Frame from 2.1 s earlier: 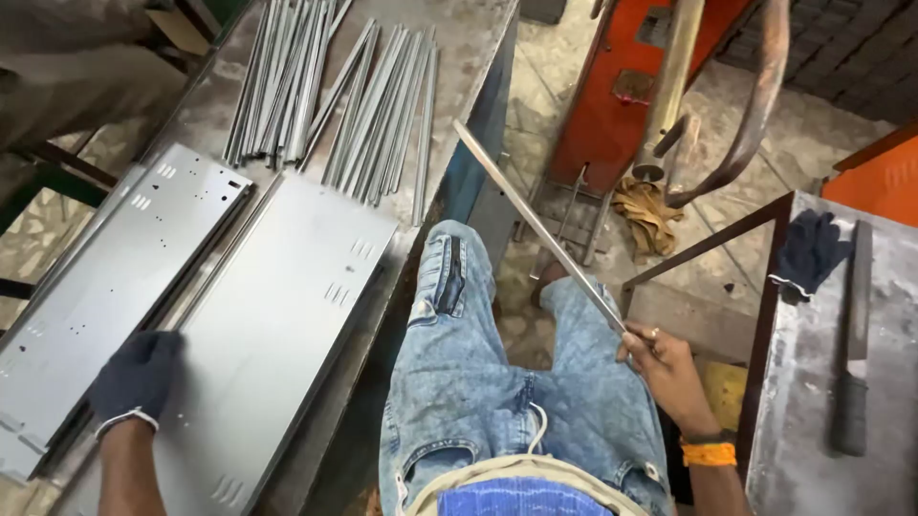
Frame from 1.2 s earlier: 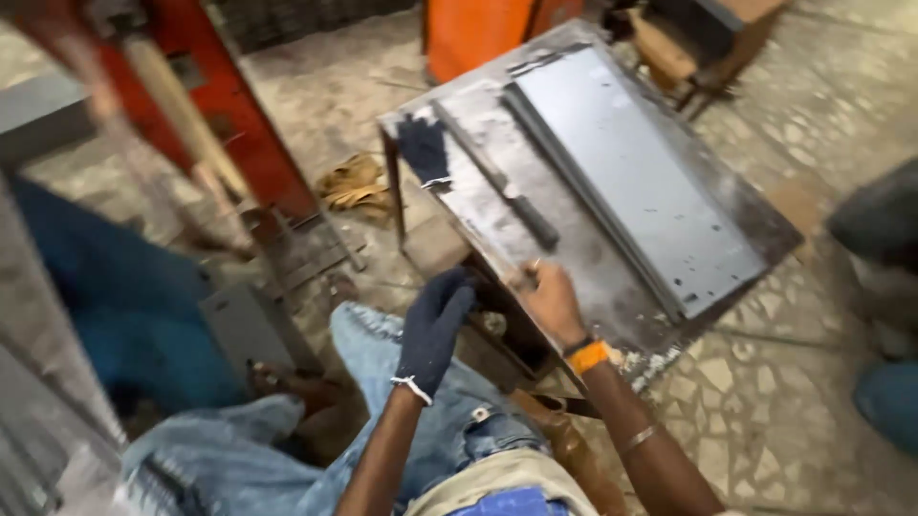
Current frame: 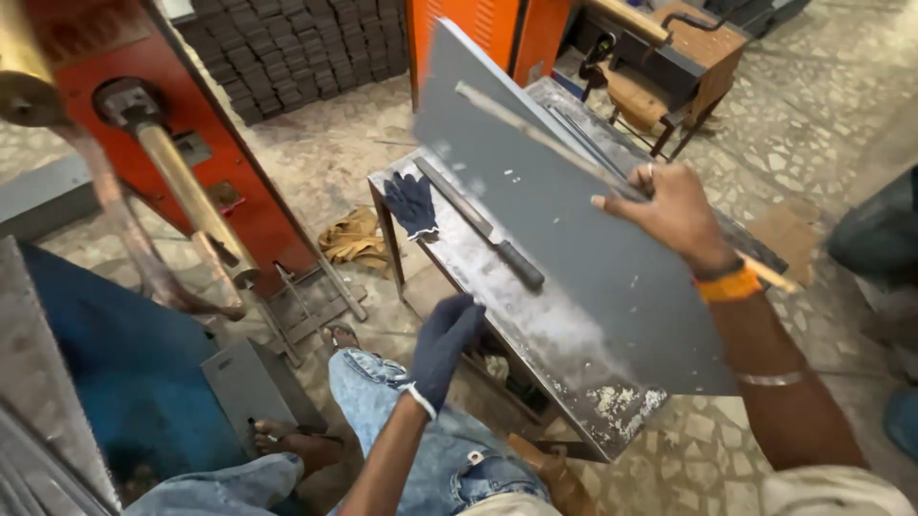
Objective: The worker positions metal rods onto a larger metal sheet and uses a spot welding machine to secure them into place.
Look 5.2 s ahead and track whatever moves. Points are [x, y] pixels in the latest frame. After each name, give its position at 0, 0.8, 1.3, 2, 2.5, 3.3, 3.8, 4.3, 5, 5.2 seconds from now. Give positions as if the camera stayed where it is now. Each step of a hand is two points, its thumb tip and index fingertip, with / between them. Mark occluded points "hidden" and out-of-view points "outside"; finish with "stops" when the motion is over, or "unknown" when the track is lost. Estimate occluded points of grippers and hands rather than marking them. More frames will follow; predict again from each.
long metal guide bar: [624, 186] [625, 116] [449, 152] [188, 232] [209, 216] [199, 215] [188, 228] [201, 221] [196, 236] [191, 234]
grey vented sheet metal panel: [588, 236] [389, 314] [223, 336] [255, 312] [284, 287] [281, 296] [281, 295] [268, 299] [262, 321] [263, 312]
thin metal strip: hidden hidden hidden hidden outside outside outside outside [195, 250] [193, 250]
left hand: [474, 312]/[480, 308] [256, 488]/[268, 468] [249, 394]/[242, 364] [235, 429]/[224, 393] outside outside outside unknown
right hand: [602, 207]/[629, 198] [682, 133]/[633, 129] [425, 170]/[415, 157] [185, 238]/[217, 222] [211, 219]/[203, 209] [207, 220]/[203, 209] [210, 223]/[211, 212] [230, 218]/[206, 213] [216, 237]/[212, 229] [210, 234]/[205, 229]

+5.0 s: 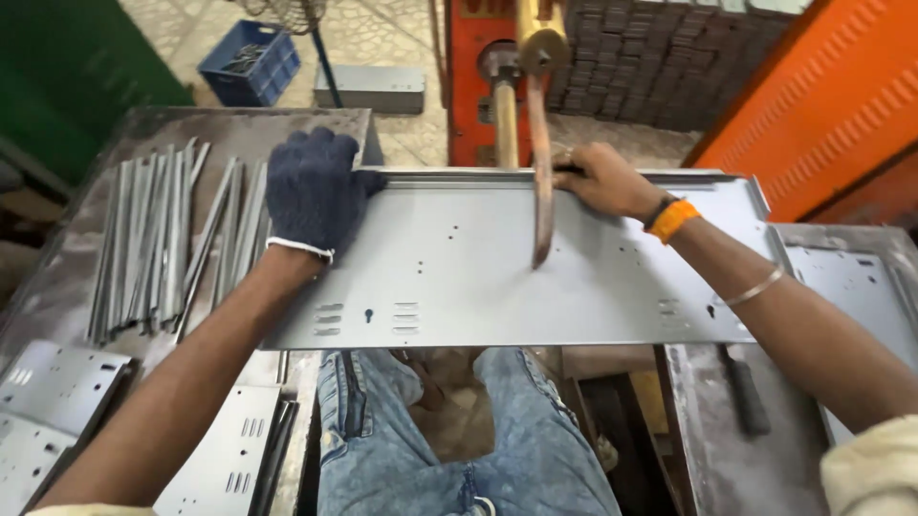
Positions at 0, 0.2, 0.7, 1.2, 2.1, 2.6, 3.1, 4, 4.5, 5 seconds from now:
long metal guide bar: [538, 172] [540, 169] [529, 165] [526, 165] [523, 166] [525, 172] [547, 232] [618, 246] [645, 257] [700, 259]
grey vented sheet metal panel: [524, 261] [526, 255] [514, 252] [513, 256] [519, 255] [515, 260] [531, 336] [603, 350] [624, 361] [687, 364]
thin metal strip: [538, 182] [534, 181] [517, 177] [515, 178] [523, 177] [525, 182] [546, 241] [615, 257] [639, 266] [695, 268]
left hand: [375, 175]/[351, 165] [327, 159]/[334, 163] [316, 158]/[331, 143] [318, 156]/[333, 145] [351, 179]/[352, 164] [345, 187]/[346, 176] [344, 255]/[351, 237] [421, 249]/[430, 234] [442, 246]/[441, 242] [499, 223]/[494, 230]
right hand: [553, 182]/[549, 173] [554, 177]/[550, 171] [540, 176]/[525, 159] [546, 181]/[519, 151] [535, 182]/[516, 157] [584, 177]/[595, 175] [612, 235]/[635, 244] [634, 259]/[663, 258] [645, 261]/[675, 261] [715, 269]/[747, 270]

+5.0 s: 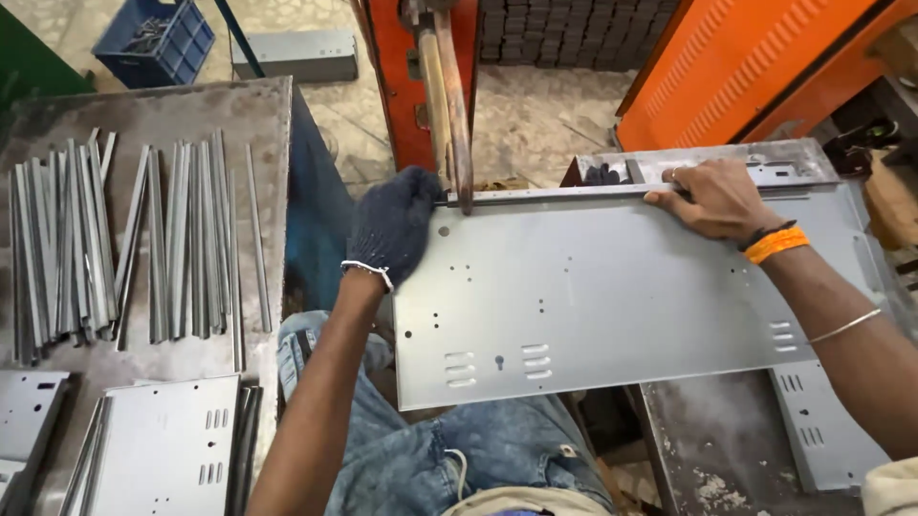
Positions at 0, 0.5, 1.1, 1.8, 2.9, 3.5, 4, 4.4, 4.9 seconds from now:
long metal guide bar: [631, 188] [628, 190] [442, 186] [383, 213] [302, 232] [389, 311] [391, 319] [515, 291] [512, 309]
grey vented sheet metal panel: [631, 290] [629, 290] [440, 293] [392, 329] [285, 351] [398, 398] [387, 402] [368, 410] [218, 482]
thin metal strip: [628, 198] [623, 200] [442, 194] [382, 223] [302, 242] [388, 319] [391, 327] [368, 330] [141, 454]
left hand: [431, 181]/[429, 189] [446, 198]/[428, 203] [250, 208]/[221, 194] [434, 221]/[410, 222] [343, 240]/[321, 242] [431, 308]/[400, 310] [432, 327]/[407, 314] [404, 328]/[385, 318] [169, 390]/[166, 408]
right hand: [649, 197]/[680, 193] [637, 200]/[679, 199] [533, 191]/[556, 193] [501, 211]/[517, 208] [523, 207]/[510, 195] [534, 287]/[533, 253] [473, 310]/[474, 276] [522, 299]/[532, 291] [545, 319]/[551, 313]

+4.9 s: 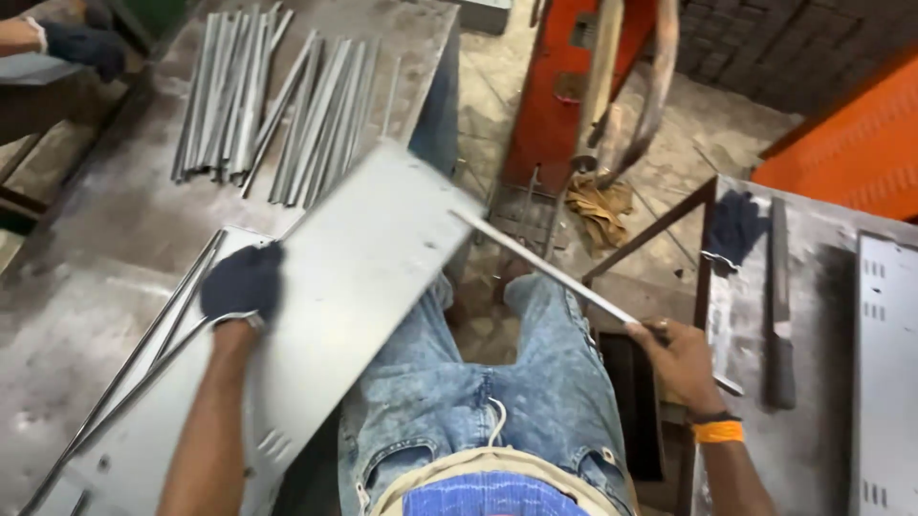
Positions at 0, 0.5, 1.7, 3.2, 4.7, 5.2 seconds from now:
long metal guide bar: [602, 304] [509, 276] [861, 391] outside [720, 308] [782, 186]
grey vented sheet metal panel: [294, 344] [213, 369] [350, 276] hidden hidden hidden
grey vented sheet metal panel: [889, 380] [889, 380] [889, 380] [723, 417] [644, 188] [617, 185]
left hand: [275, 250]/[265, 264] [213, 298]/[202, 283] [745, 330]/[749, 332] [721, 411]/[753, 412] [568, 234]/[582, 232] [584, 250]/[593, 235]
right hand: [635, 327]/[641, 324] [556, 301]/[565, 299] [838, 377]/[849, 378] outside [719, 315]/[746, 299] [790, 199]/[812, 197]

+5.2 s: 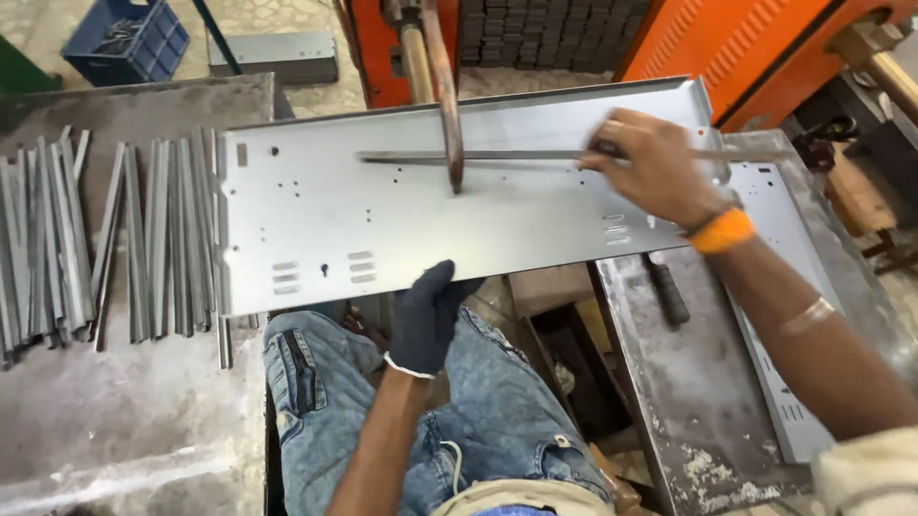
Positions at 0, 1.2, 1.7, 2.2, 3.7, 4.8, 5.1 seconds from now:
long metal guide bar: [574, 155] [458, 108] [445, 112] [457, 118] [457, 115] [463, 118] [466, 151]
grey vented sheet metal panel: [466, 193] [476, 207] [470, 206] [463, 206] [461, 201] [462, 216] [464, 255]
thin metal strip: hidden [207, 221] [176, 275] [239, 220] [450, 126] [464, 128] [467, 161]
left hand: [444, 268]/[449, 250] [238, 308]/[232, 318] [184, 389]/[188, 373] [18, 285]/[29, 282] [248, 136]/[248, 107] [275, 163]/[278, 151] [269, 199]/[273, 187]
right hand: [583, 164]/[599, 155] [479, 113]/[478, 105] [467, 113]/[467, 111] [458, 114]/[459, 115] [474, 123]/[479, 116] [524, 114]/[540, 114] [534, 145]/[553, 156]

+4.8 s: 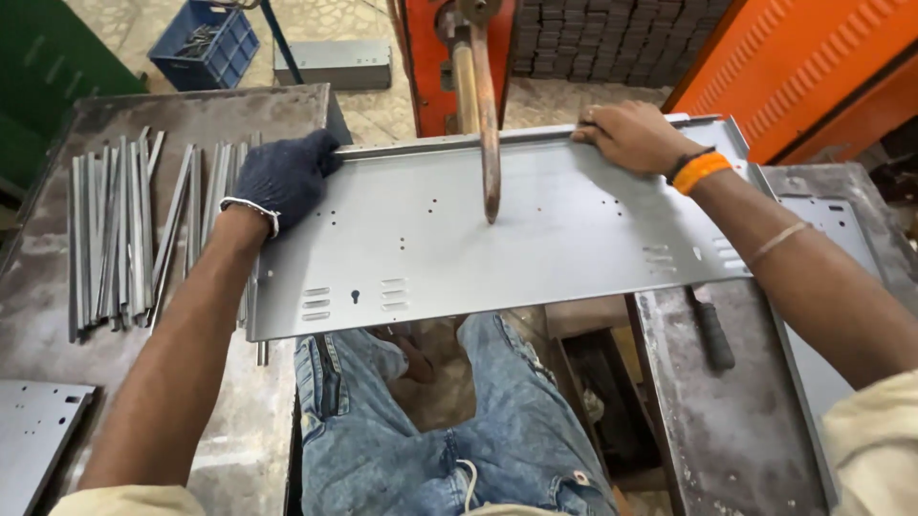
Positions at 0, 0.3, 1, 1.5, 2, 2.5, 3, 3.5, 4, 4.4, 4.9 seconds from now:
long metal guide bar: [514, 133] [513, 166] [522, 199] [583, 202] [598, 198] [659, 199] [638, 192] [576, 191] [495, 182] [424, 194] [414, 210]
grey vented sheet metal panel: [502, 229] [501, 269] [508, 302] [566, 303] [592, 300] [662, 300] [630, 292] [526, 283] [476, 281] [406, 294] [403, 311]
thin metal strip: [514, 143] [513, 176] [522, 209] [580, 211] [593, 207] [656, 209] [630, 202] [568, 199] [497, 194] [425, 204] [415, 220]
left hand: [327, 164]/[332, 152] [319, 198]/[324, 187] [321, 220]/[323, 206] [399, 211]/[398, 201] [413, 215]/[407, 209] [463, 183]/[467, 188] [447, 181]/[430, 200] [426, 181]/[402, 155] [452, 180]/[412, 190] [423, 205]/[379, 213] [452, 219]/[400, 230]
right hand: [576, 132]/[594, 134] [584, 165]/[602, 178] [577, 211]/[591, 201] [598, 212]/[628, 209] [613, 206]/[644, 203] [675, 212]/[720, 205] [633, 200]/[672, 195] [560, 192]/[578, 178] [584, 198]/[599, 183] [547, 192]/[560, 193] [544, 207]/[561, 207]

